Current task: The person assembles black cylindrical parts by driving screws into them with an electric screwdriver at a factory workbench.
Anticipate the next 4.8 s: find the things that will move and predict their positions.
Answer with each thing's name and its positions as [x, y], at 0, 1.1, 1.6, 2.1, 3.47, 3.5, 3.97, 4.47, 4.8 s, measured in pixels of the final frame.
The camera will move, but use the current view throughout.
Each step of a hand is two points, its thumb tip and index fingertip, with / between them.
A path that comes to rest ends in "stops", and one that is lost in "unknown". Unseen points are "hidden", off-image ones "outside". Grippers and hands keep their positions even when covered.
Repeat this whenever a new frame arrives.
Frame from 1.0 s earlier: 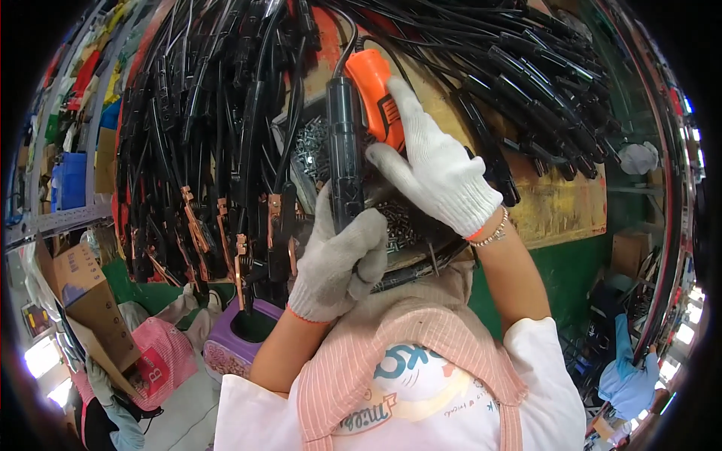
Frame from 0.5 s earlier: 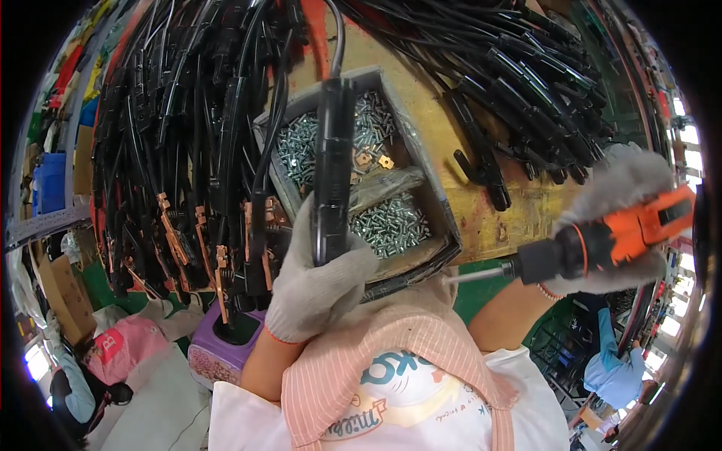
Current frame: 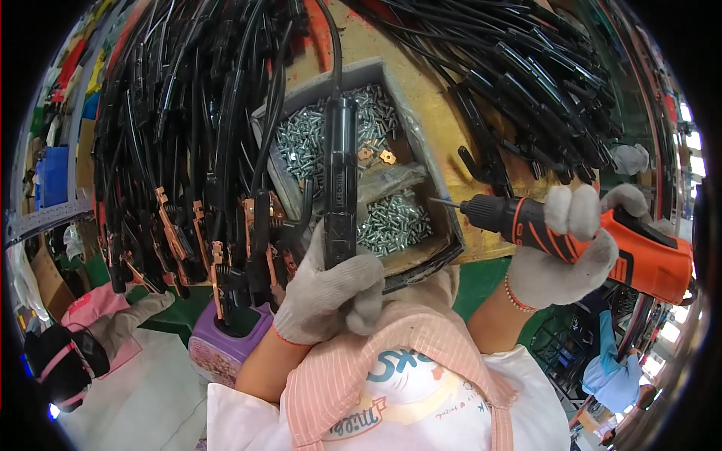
orange electric screwdriver: [581, 238] [573, 241] [579, 244] [539, 233] [557, 335] [556, 337] [554, 331] [554, 307] [577, 264]
black cylindrical electrode holder with cable: [341, 192] [325, 193] [331, 195] [332, 194] [349, 187] [348, 187] [354, 187] [350, 182] [335, 192]
left hand: [378, 267]/[359, 214] [361, 226]/[372, 252] [300, 219]/[372, 259] [293, 216]/[369, 263] [319, 212]/[383, 248] [320, 212]/[383, 248] [325, 213]/[376, 221] [325, 205]/[384, 248] [303, 211]/[361, 247]
right hand: [594, 238]/[661, 218] [560, 215]/[576, 195] [623, 239]/[632, 203] [578, 216]/[598, 191] [555, 354]/[671, 307] [553, 358]/[673, 311] [561, 345]/[674, 278] [539, 309]/[630, 220] [504, 269]/[556, 191]

